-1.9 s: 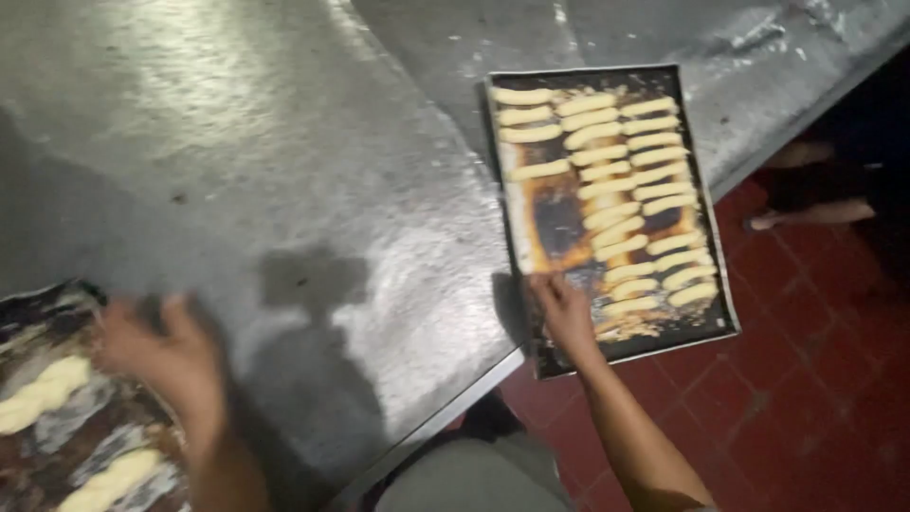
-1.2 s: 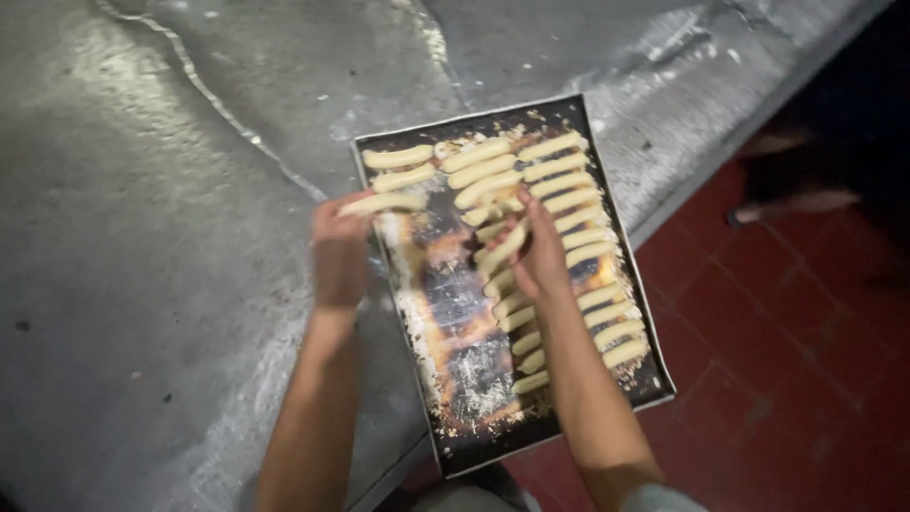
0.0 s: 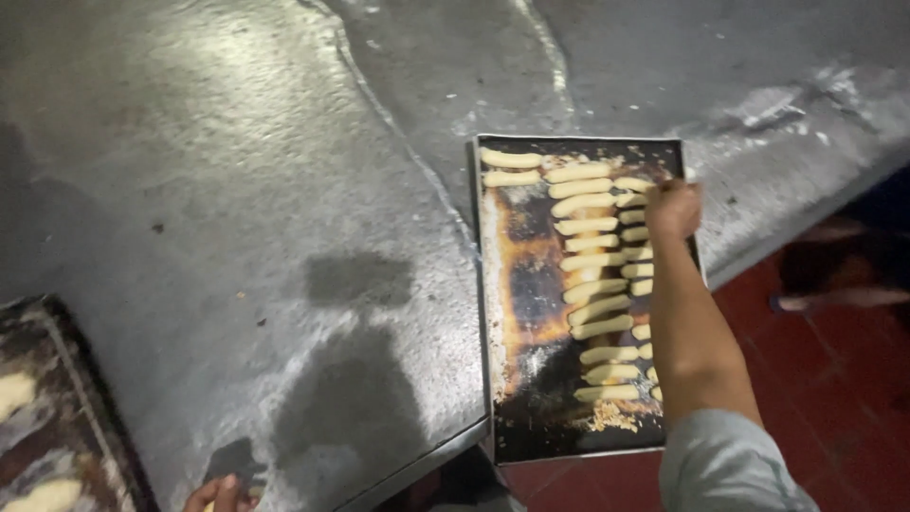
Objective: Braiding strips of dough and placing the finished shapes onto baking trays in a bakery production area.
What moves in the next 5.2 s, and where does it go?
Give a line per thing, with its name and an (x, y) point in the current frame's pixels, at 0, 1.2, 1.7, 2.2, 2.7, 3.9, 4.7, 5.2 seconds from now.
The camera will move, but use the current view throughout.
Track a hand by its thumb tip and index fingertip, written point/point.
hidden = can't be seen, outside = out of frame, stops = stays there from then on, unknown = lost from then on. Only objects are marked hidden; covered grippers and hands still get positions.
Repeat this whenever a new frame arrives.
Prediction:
dough strip: hidden hidden hidden (347, 420) (356, 402) hidden hidden hidden
dough strip: (637, 185) hidden (353, 388) (346, 384) (373, 383) hidden hidden hidden
braided dough piece: hidden hidden hidden hidden hidden (330, 401) (337, 395) (349, 402)
right hand: (654, 191)/(654, 194) (319, 421)/(286, 388) (395, 411)/(396, 379) (380, 423)/(386, 412) (402, 405)/(406, 393) (368, 416)/(369, 403) (347, 445)/(366, 422) (388, 414)/(400, 373)

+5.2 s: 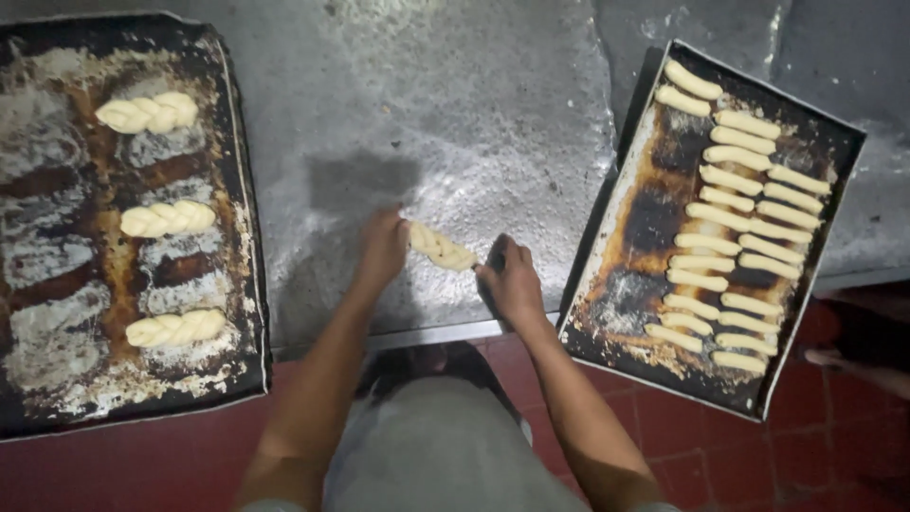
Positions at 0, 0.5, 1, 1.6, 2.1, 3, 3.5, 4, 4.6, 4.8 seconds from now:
dough strip: (692, 81) (692, 81) (692, 81) (692, 81) (702, 77) (475, 227) (360, 260) (392, 247) (386, 252) (384, 254)
dough strip: (682, 101) (682, 101) (682, 101) (682, 101) (702, 95) hidden hidden hidden hidden hidden
dough strip: (727, 199) (727, 199) (727, 199) (727, 199) (728, 198) (729, 196) (565, 177) (512, 208) (459, 239) (469, 238)
braided dough piece: (439, 246) (253, 281) outside hidden hidden hidden hidden (50, 361) stops
left hand: (404, 220)/(402, 210) (248, 276)/(234, 254) (41, 347)/(24, 345) (388, 213)/(384, 193) (675, 65)/(674, 57) (491, 209)/(481, 213) (374, 236)/(370, 234) (392, 262)/(384, 249) (431, 210)/(423, 214) (442, 208)/(431, 198)
right hand: (475, 268)/(496, 238) (289, 295)/(302, 261) (79, 377)/(45, 352) (584, 266)/(586, 265) (699, 109)/(711, 105) (788, 195)/(776, 191) (568, 176)/(579, 158) (420, 237)/(410, 226) (462, 266)/(472, 247) (492, 265)/(503, 243)

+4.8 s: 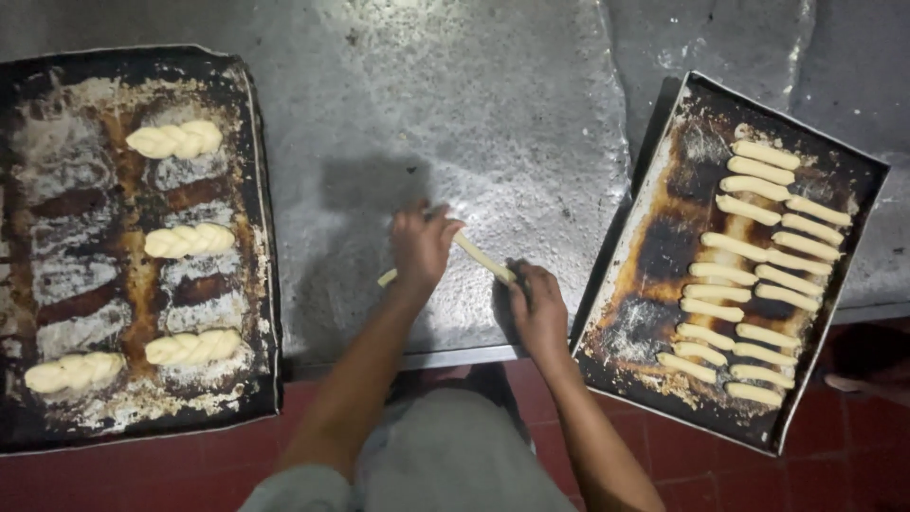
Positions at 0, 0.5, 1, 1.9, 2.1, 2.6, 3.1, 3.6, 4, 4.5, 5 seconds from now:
dough strip: (398, 270) (423, 242) hidden hidden hidden hidden hidden hidden hidden hidden hidden
braided dough piece: hidden hidden hidden (444, 245) (442, 242) (441, 253) (445, 262) (434, 268) (257, 279) (36, 256) hidden
left hand: (458, 227)/(447, 216) (435, 224)/(432, 220) (445, 223)/(426, 206) (429, 271)/(427, 261) (398, 258)/(395, 241) (435, 302)/(441, 289) (451, 231)/(458, 216) (413, 257)/(409, 239) (239, 269)/(237, 256) (52, 247)/(44, 241) (308, 255)/(313, 230)
right hand: (506, 286)/(517, 264) (484, 294)/(492, 291) (498, 297)/(510, 285) (474, 279)/(483, 267) (468, 279)/(471, 268) (444, 316)/(442, 295) (438, 296)/(453, 287) (457, 288)/(470, 250) (283, 293)/(296, 256) (69, 277)/(59, 243) (536, 357)/(538, 358)

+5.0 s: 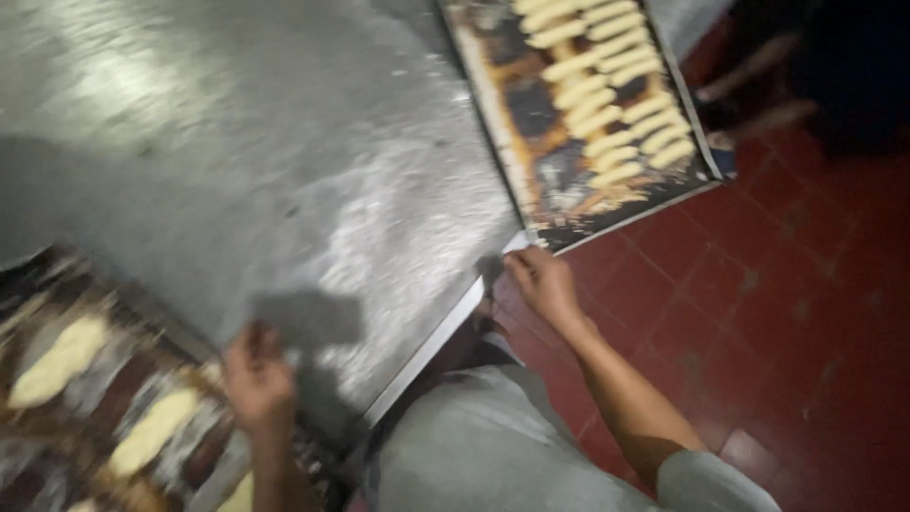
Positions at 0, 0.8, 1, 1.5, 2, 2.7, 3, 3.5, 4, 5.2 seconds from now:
dough strip: (551, 30) (551, 30) (575, 17) (397, 214) (350, 266) (348, 284) (351, 289) (357, 297) hidden hidden
dough strip: (541, 11) (541, 11) (541, 11) (540, 15) (400, 216) (400, 247) (400, 259) (397, 248) (400, 247) hidden
dough strip: (617, 175) (667, 192) (672, 155) hidden hidden hidden hidden (423, 269) (405, 279) hidden
left hand: (269, 346)/(255, 326) (543, 60)/(528, 53) (569, 38)/(560, 24) (412, 195)/(399, 211) (329, 309)/(308, 320) (363, 323)/(356, 315) (357, 253)/(349, 253) (416, 284)/(402, 272) (372, 249)/(339, 241) (365, 309)/(356, 304)
right hand: (508, 261)/(511, 261) (680, 170)/(673, 158) (674, 119)/(668, 130) (563, 5)/(563, 13) (390, 218)/(382, 207) (393, 312)/(368, 281) (435, 267)/(436, 256) (435, 257)/(432, 238) (431, 255)/(430, 244) (426, 283)/(416, 262)

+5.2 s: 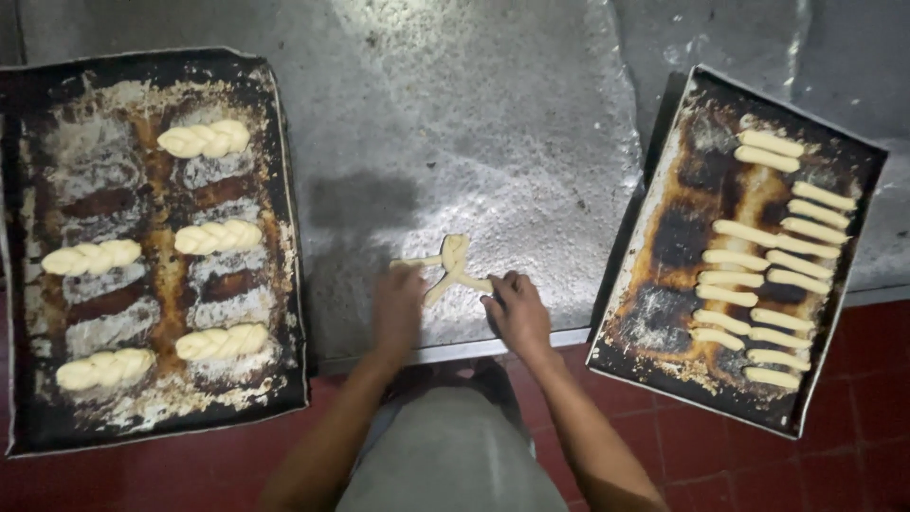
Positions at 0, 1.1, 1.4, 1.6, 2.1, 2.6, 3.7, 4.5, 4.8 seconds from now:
dough strip: (721, 321) (721, 321) (721, 321) (721, 321) (721, 321) (721, 321) (721, 321) (781, 321) (744, 252)
dough strip: (717, 337) (717, 337) (717, 337) (717, 337) (717, 337) (717, 337) (717, 337) (753, 350) (797, 322)
braided dough piece: (455, 262) (457, 282) (467, 277) (461, 276) (166, 223) outside hidden hidden hidden
left hand: (426, 278)/(422, 267) (467, 243)/(472, 237) (425, 256)/(428, 242) (437, 267)/(433, 254) (178, 216)/(175, 194) (51, 160)/(40, 142) (455, 216)/(460, 209) (737, 323)/(741, 309) (706, 246)/(690, 243)
right hand: (486, 299)/(492, 276) (456, 313)/(469, 309) (503, 293)/(516, 264) (482, 289)/(491, 262) (247, 225)/(252, 201) (116, 165)/(96, 128) (635, 326)/(634, 324) (777, 353)/(786, 350) (835, 278)/(822, 281)

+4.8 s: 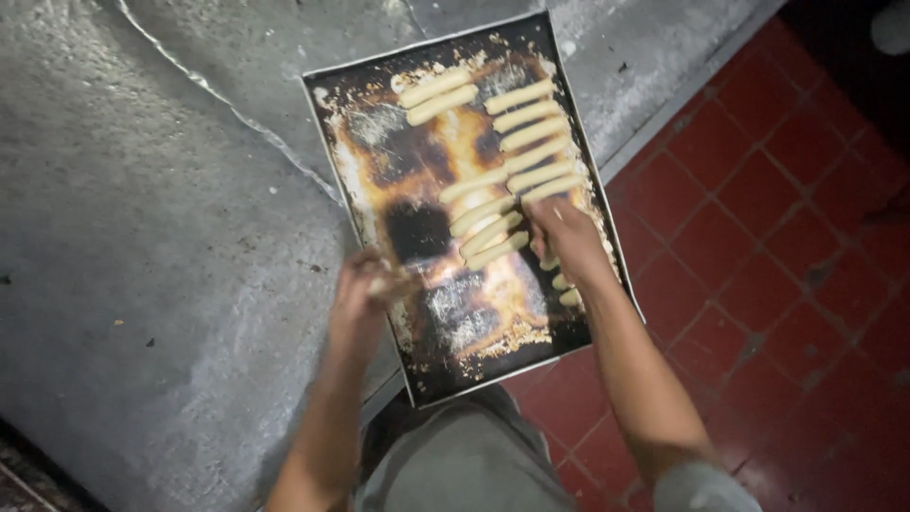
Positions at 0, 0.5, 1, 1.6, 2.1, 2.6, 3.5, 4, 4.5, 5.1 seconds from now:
dough strip: (387, 283) (199, 490) (122, 498) outside outside hidden hidden hidden hidden hidden
dough strip: (546, 256) hidden hidden hidden (283, 397) (248, 405) hidden hidden hidden hidden
dough strip: (441, 104) (406, 115) (324, 272) (230, 449) (228, 387) (234, 385) hidden hidden hidden hidden
braided dough piece: hidden hidden hidden hidden hidden hidden (208, 420) (213, 409) (214, 409) (225, 405)
left hand: (380, 278)/(381, 273) (213, 466)/(217, 461) (181, 475)/(169, 470) (181, 468)/(190, 451) (216, 406)/(199, 396) (177, 408)/(176, 401) (218, 431)/(207, 422) (237, 438)/(231, 428) (227, 444)/(216, 432) (247, 432)/(242, 425)
right hand: (533, 205)/(534, 209) (400, 131)/(404, 117) (220, 395)/(217, 377) (211, 480)/(209, 446) (267, 412)/(257, 397) (273, 422)/(283, 410) (252, 441)/(249, 420) (257, 429)/(238, 404) (258, 414)/(254, 402) (259, 419)/(263, 409)

